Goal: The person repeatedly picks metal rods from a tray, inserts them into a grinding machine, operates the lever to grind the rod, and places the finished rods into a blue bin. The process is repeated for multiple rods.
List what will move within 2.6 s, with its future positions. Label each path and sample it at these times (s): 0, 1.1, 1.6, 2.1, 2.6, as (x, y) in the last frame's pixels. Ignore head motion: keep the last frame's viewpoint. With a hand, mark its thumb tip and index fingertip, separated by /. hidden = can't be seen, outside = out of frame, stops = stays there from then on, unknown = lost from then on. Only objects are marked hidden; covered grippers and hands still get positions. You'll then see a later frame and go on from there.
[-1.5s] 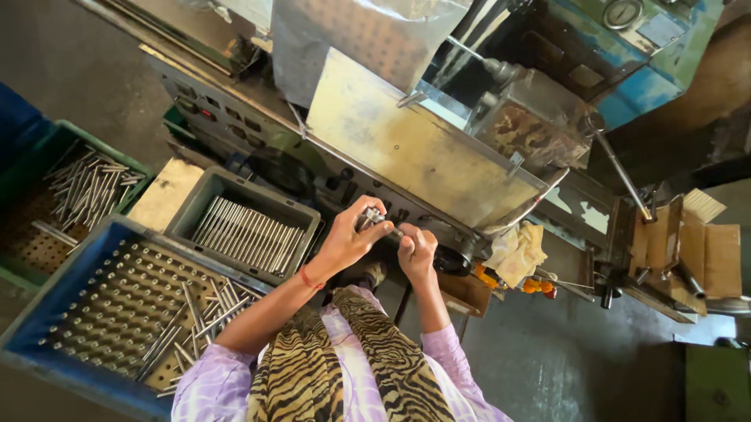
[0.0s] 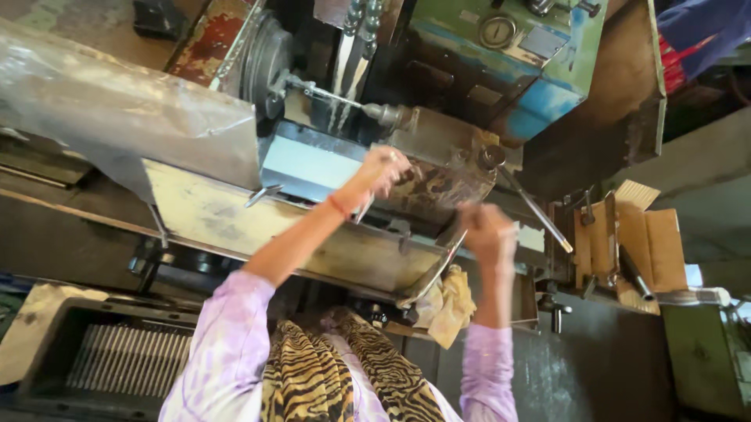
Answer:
steel rod: (370, 197) (329, 103) (335, 100) (335, 100) (346, 101)
metal ring clamp: (307, 88) (299, 90) (300, 89) (299, 90) (303, 66)
metal ring clamp: (387, 158) (306, 90) (308, 89) (308, 89) hidden
left hand: (399, 162)/(399, 163) (326, 85)/(309, 81) (326, 83)/(307, 80) (326, 82)/(307, 77) (322, 64)/(312, 75)
right hand: (472, 211)/(472, 213) (567, 219)/(562, 234) (561, 228)/(558, 244) (547, 240)/(557, 242) (495, 312)/(491, 321)

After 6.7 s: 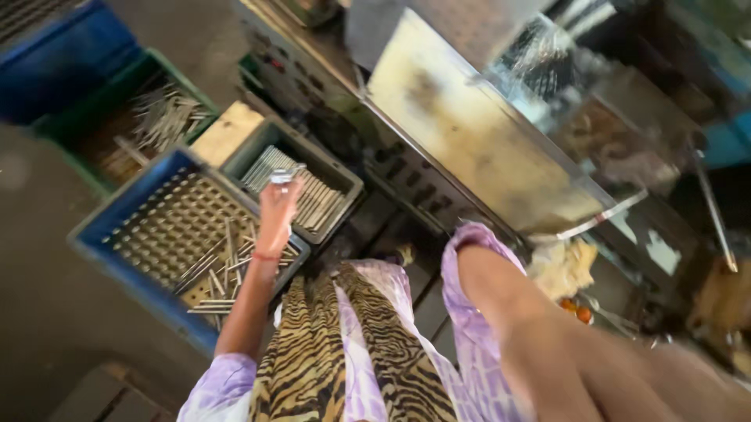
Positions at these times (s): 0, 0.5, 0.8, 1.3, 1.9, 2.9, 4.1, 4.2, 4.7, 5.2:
steel rod: (282, 183) (309, 174) (304, 178) (295, 186) (322, 213) hidden hidden hidden hidden hidden
steel rod: hidden hidden hidden hidden hidden (323, 202) (398, 218) (375, 241) (416, 237) (412, 254)
metal ring clamp: (282, 177) (309, 172) (304, 177) (295, 185) (367, 154) (363, 199) (405, 215) (406, 216) (422, 235) (437, 229)
small metal key wrench: hidden (335, 185) (331, 182) (326, 175) (392, 167) (384, 208) (426, 234) (422, 240) (438, 260) (454, 262)
left hand: (300, 180)/(298, 184) (329, 164)/(323, 179) (323, 164)/(315, 186) (317, 166)/(306, 188) (335, 201)/(335, 200) (325, 199)/(323, 204) (419, 230)/(414, 222) (421, 231)/(414, 228) (439, 252)/(431, 243) (450, 241)/(446, 237)
right hand: outside (343, 183)/(340, 191) (344, 175)/(338, 186) (334, 172)/(325, 176) (393, 170)/(393, 164) (388, 212)/(387, 205) (432, 242)/(424, 246) (422, 245)/(427, 245) (439, 262)/(441, 260) (454, 275)/(460, 284)

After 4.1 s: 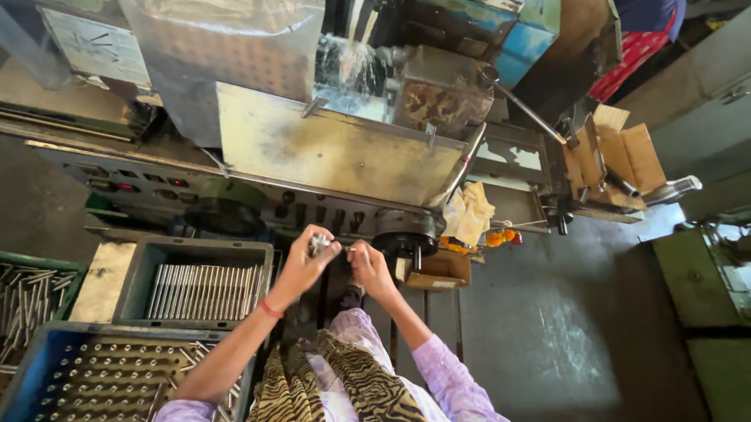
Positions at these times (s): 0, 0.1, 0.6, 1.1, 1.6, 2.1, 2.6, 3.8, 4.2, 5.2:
steel rod: (315, 249) (307, 280) (337, 254) (341, 270) (354, 205) (378, 99) (356, 70) (352, 46) stops
metal ring clamp: (318, 243) (321, 243) (341, 250) (348, 237) (355, 199) (380, 69) (343, 49) (330, 39) (331, 40) (329, 33)
metal ring clamp: hidden hidden hidden hidden hidden hidden (330, 35) (325, 41) (324, 41) (352, 9)
small metal key wrench: (349, 249) (348, 254) (368, 261) (378, 254) (381, 217) hidden hidden hidden hidden hidden
left hand: (337, 247)/(330, 244) (341, 248)/(334, 249) (362, 254)/(353, 251) (364, 240)/(360, 238) (381, 202)/(376, 202) (395, 60)/(388, 65) (357, 32)/(341, 28) (350, 30)/(328, 28) (352, 31)/(328, 30) (364, 14)/(361, 25)
right hand: (357, 251)/(354, 259) (350, 259)/(355, 256) (369, 262)/(371, 260) (384, 264)/(394, 269) (387, 226)/(386, 232) (532, 118)/(534, 131) (549, 120)/(548, 140) (550, 127)/(549, 144) (554, 140)/(552, 154) (487, 232)/(479, 240)

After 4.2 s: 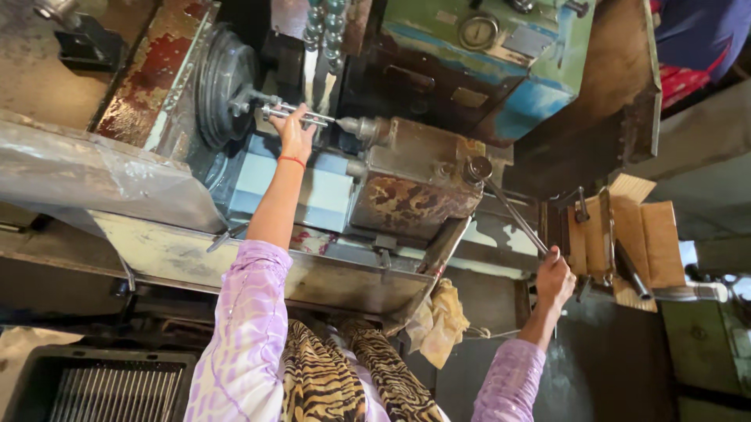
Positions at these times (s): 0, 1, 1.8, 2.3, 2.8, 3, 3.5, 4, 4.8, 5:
steel rod: (298, 118) (299, 144) (167, 347) (177, 394) outside outside (163, 399) outside (94, 421) (133, 404)
metal ring clamp: (268, 110) (278, 109) (165, 348) (132, 409) outside outside outside outside outside (129, 406)
metal snap gauge: hidden hidden (399, 244) (208, 378) outside outside outside outside (356, 282) (376, 253)
left hand: (305, 97)/(277, 90) (299, 111)/(297, 122) (183, 337)/(171, 348) (113, 386)/(117, 367) (111, 416)/(115, 398) (79, 421)/(83, 401) (90, 402)/(92, 413) outside (34, 415)/(58, 417) (144, 390)/(141, 397)
right hand: (554, 245)/(549, 257) (460, 335)/(451, 344) (390, 242)/(408, 247) (210, 378)/(210, 373) outside (168, 421)/outside outside/(193, 421) outside (346, 276)/(350, 278) (358, 243)/(373, 244)

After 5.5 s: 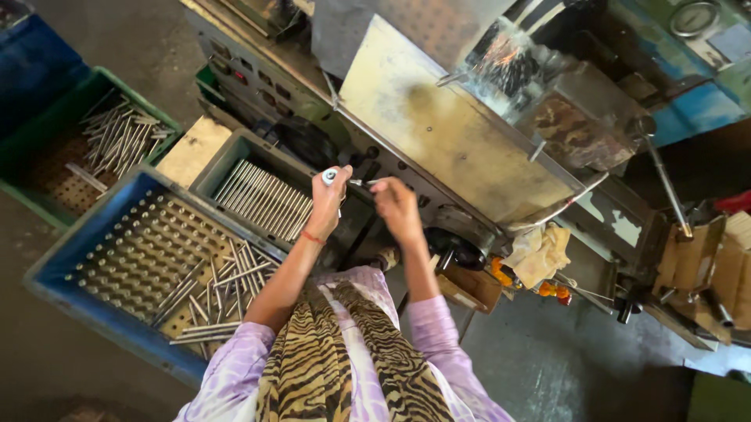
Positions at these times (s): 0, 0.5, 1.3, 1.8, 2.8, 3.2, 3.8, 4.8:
steel rod: (333, 191) (296, 192) (311, 192) hidden hidden hidden hidden hidden
steel rod: hidden hidden hidden hidden (344, 218) (369, 220) (359, 235) (433, 188)
metal ring clamp: (330, 176) (294, 191) (316, 168) (402, 202) (358, 203) (374, 215) (388, 204) (461, 163)
small metal key wrench: (365, 183) (331, 193) (344, 177) (425, 216) (379, 211) (398, 224) (408, 224) (466, 197)
left hand: (348, 169)/(341, 186) (317, 177)/(305, 194) (325, 181)/(321, 185) (260, 227)/(262, 222) (350, 213)/(347, 186) (383, 221)/(379, 207) (403, 213)/(396, 212) (470, 181)/(464, 179)
right hand: (386, 182)/(380, 188) (339, 184)/(332, 196) (346, 173)/(346, 170) (427, 217)/(426, 213) (388, 217)/(383, 210) (406, 228)/(398, 224) (409, 224)/(414, 223) (460, 204)/(460, 212)

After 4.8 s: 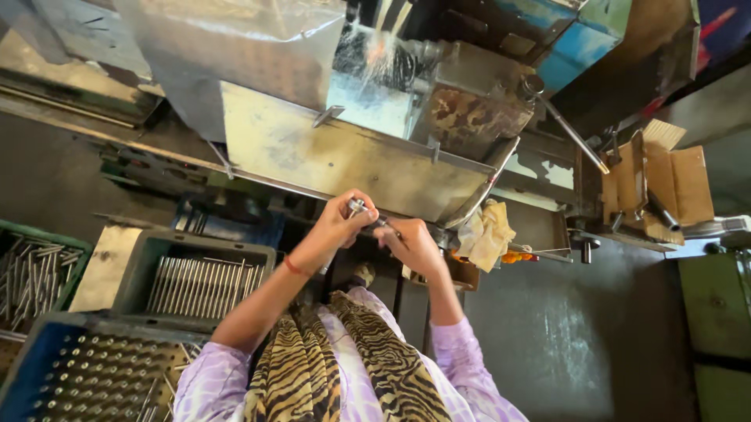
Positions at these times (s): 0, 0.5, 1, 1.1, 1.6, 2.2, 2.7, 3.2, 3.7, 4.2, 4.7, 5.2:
steel rod: hidden hidden (382, 31) (382, 31) (382, 31) (393, 41) (369, 34) (373, 35) (365, 73) (264, 194) (216, 255) (226, 283)
steel rod: (339, 240) (392, 196) (423, 134) (419, 104) (388, 62) (401, 42) (382, 32) (386, 30) (381, 31) (381, 31) hidden hidden
metal ring clamp: hidden hidden (357, 21) (357, 21) (357, 21) (374, 19) (347, 26) (347, 27) (366, 63) (263, 191) (215, 254) (225, 282)
metal ring clamp: (356, 206) (410, 156) (445, 92) (432, 80) (377, 32) (385, 19) (360, 18) (361, 17) outside hidden hidden hidden
small metal key wrench: (385, 225) (435, 185) hidden hidden hidden hidden hidden hidden hidden hidden (244, 245) (255, 262)
left hand: (375, 216)/(370, 215) (426, 167)/(422, 166) (455, 93)/(454, 96) (438, 58)/(433, 63) (391, 22)/(376, 14) (403, 19)/(385, 11) (382, 12)/(354, 7) (375, 4)/(355, 6) (384, 64)/(376, 77) (283, 182)/(271, 196) (229, 234)/(229, 258) (235, 259)/(226, 282)
right hand: (380, 236)/(386, 241) (439, 198)/(442, 202) (498, 135)/(505, 143) (552, 118)/(555, 123) (595, 138)/(589, 159) (603, 135)/(597, 154) (597, 140)/(592, 156) (613, 169)/(599, 184) (491, 253)/(483, 259) (386, 216)/(381, 219) (254, 228)/(253, 242) (254, 254)/(247, 262)

